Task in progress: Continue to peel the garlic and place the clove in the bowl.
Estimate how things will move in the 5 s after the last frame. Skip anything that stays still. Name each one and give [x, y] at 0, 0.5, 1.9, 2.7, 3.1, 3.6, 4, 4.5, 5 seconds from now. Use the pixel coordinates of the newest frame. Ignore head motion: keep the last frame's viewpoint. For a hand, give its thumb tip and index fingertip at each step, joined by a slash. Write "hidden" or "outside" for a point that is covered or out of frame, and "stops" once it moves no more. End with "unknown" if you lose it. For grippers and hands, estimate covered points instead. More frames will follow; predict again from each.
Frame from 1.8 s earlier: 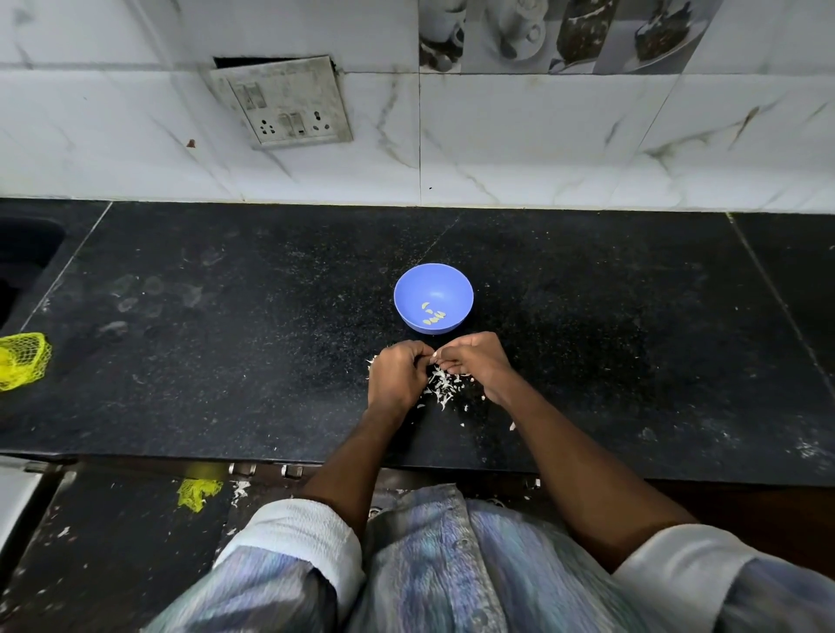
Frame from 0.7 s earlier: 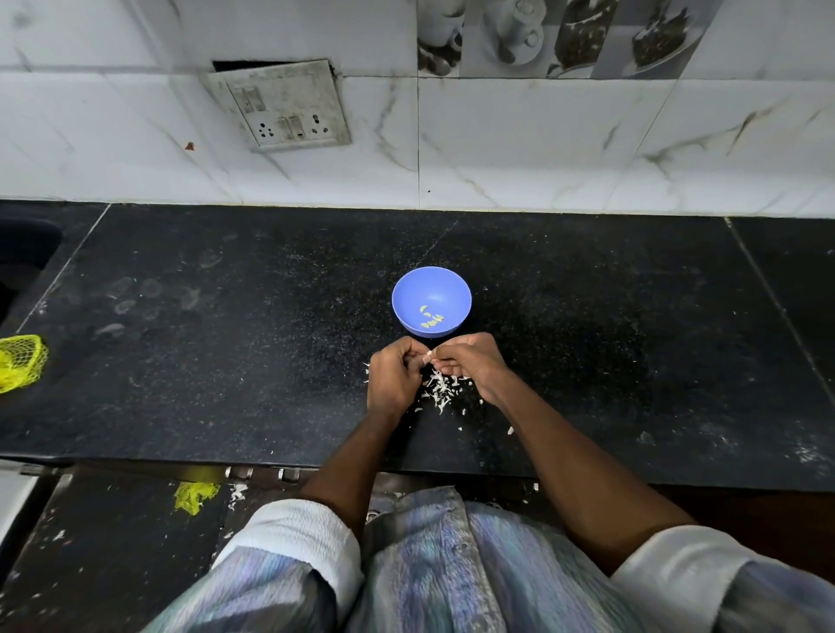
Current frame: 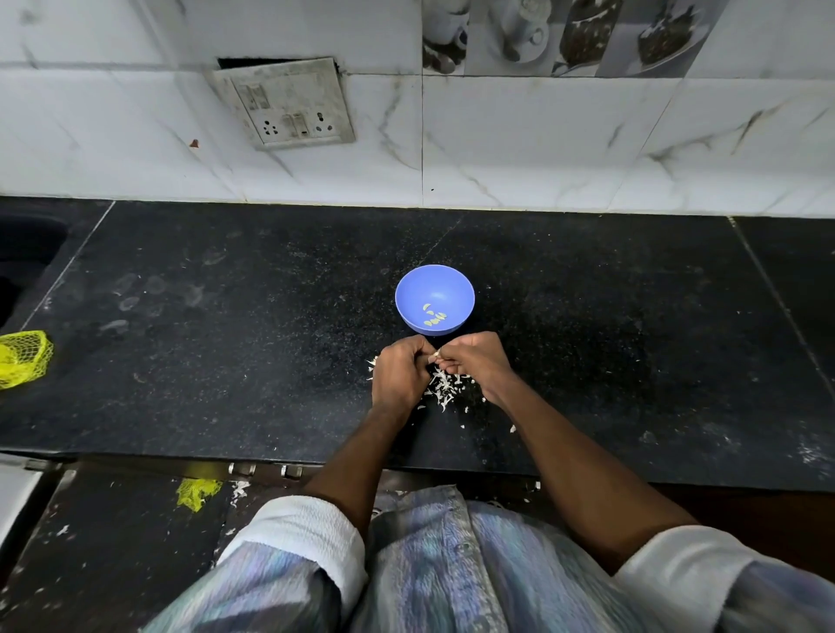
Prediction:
right hand: [441, 358]/[440, 361] [438, 355]/[436, 356] [442, 354]/[439, 356] [441, 357]/[440, 344] [443, 353]/[439, 352] [440, 352]/[437, 351] [448, 355]/[441, 355] stops

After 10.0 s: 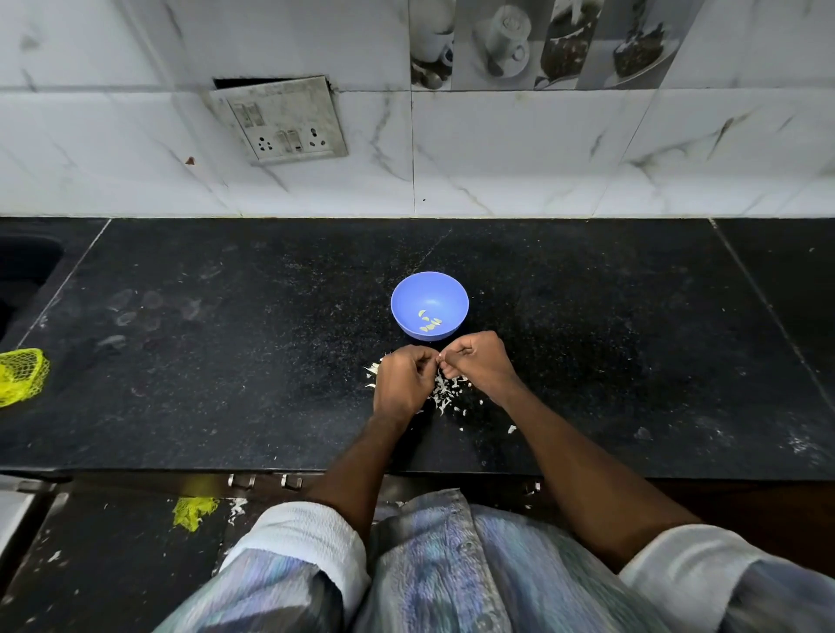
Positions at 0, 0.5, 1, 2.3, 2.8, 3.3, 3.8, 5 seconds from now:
left hand: [433, 362]/[440, 360] [432, 361]/[441, 361] [434, 355]/[434, 351] [431, 349]/[436, 353] [421, 360]/[431, 360] [418, 358]/[427, 353] stops

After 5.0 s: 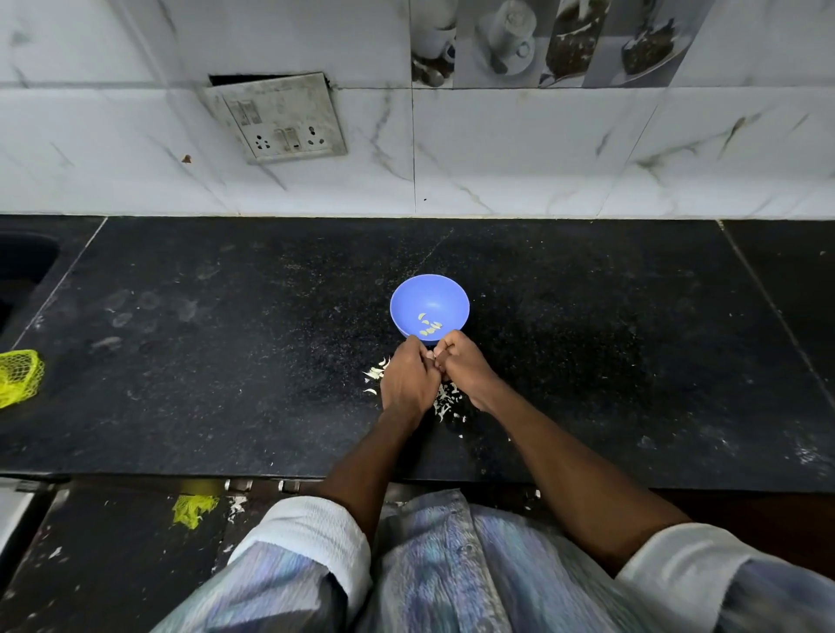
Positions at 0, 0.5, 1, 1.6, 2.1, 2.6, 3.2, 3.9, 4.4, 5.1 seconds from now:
garlic clove: [432, 352] [430, 346] [438, 344] [440, 344] [438, 347] [440, 345] [432, 347] [432, 347] [426, 345] [435, 335]
left hand: [425, 360]/[422, 361] [424, 354]/[431, 365] [425, 350]/[435, 360] [438, 352]/[437, 346] [434, 351]/[436, 350] [434, 350]/[436, 352] [426, 350]/[427, 357] [432, 355]/[431, 358] [419, 347]/[413, 371] [420, 361]/[426, 360]
right hand: [438, 357]/[436, 355] [439, 355]/[438, 351] [445, 354]/[442, 344] [444, 349]/[441, 355] [444, 355]/[434, 355] [441, 350]/[429, 354] [437, 354]/[434, 356] [434, 350]/[429, 355] [429, 347]/[432, 350] [440, 338]/[433, 337]

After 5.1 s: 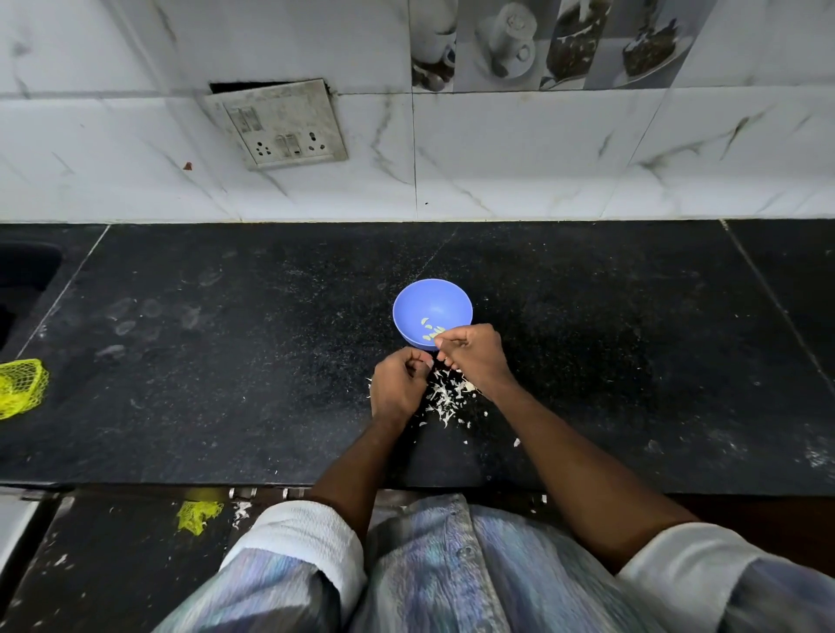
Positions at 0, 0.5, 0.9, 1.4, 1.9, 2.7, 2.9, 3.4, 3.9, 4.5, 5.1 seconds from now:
garlic clove: [438, 341] [430, 342] [436, 349] [435, 359] [436, 353] [433, 357] [433, 358] [437, 358] [441, 356] [452, 322] hidden
left hand: [424, 367]/[429, 366] [423, 347]/[424, 341] [430, 355]/[431, 353] [431, 365]/[430, 372] [432, 358]/[434, 371] [431, 364]/[430, 380] [430, 366]/[432, 375] [427, 364]/[433, 371] [432, 363]/[429, 375] [425, 373]/[437, 365] [372, 384]/[385, 363]
right hand: [443, 344]/[436, 342] [447, 351]/[431, 340] [440, 357]/[441, 347] [440, 365]/[433, 353] [443, 358]/[435, 348] [444, 365]/[431, 353] [438, 362]/[431, 353] [442, 364]/[434, 359] [444, 356]/[442, 359] [458, 329]/[459, 344] [421, 380]/[404, 372]

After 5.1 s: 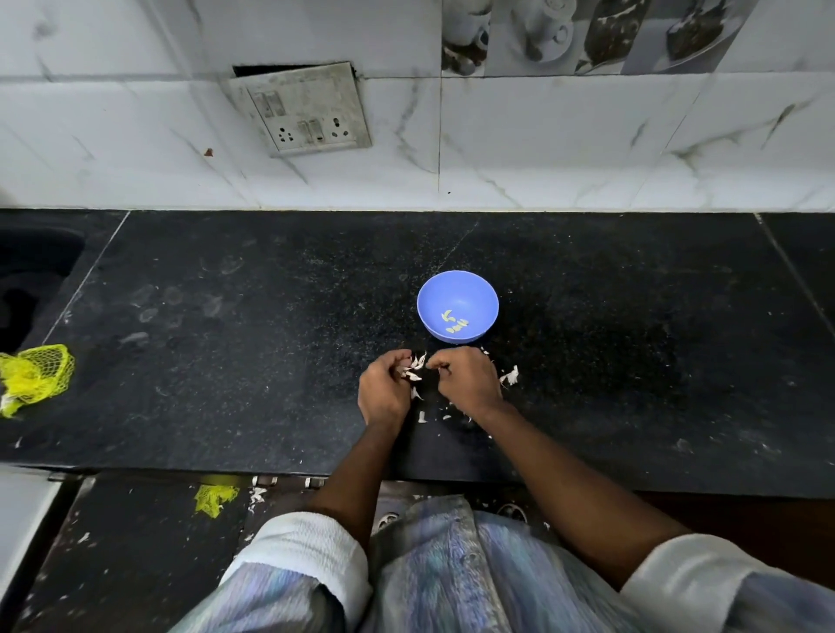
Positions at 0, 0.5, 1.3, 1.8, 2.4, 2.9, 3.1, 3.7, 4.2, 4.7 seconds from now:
garlic clove: hidden [403, 365] [413, 359] [454, 361] [463, 364] [465, 363] stops
left hand: [394, 377]/[408, 356] [388, 379]/[393, 365] [403, 361]/[410, 355] [450, 364]/[452, 362] [460, 365]/[464, 362] [457, 365]/[465, 362] [457, 364]/[467, 367] [467, 369]/[453, 385] [463, 366]/[469, 369] [462, 368]/[457, 375]
right hand: [445, 373]/[427, 365] [418, 373]/[406, 364] [418, 359]/[414, 362] [460, 365]/[454, 368] [470, 366]/[464, 371] [472, 366]/[467, 371] [474, 366]/[468, 372] [477, 369]/[468, 373] [482, 367]/[470, 369] [477, 360]/[473, 358]

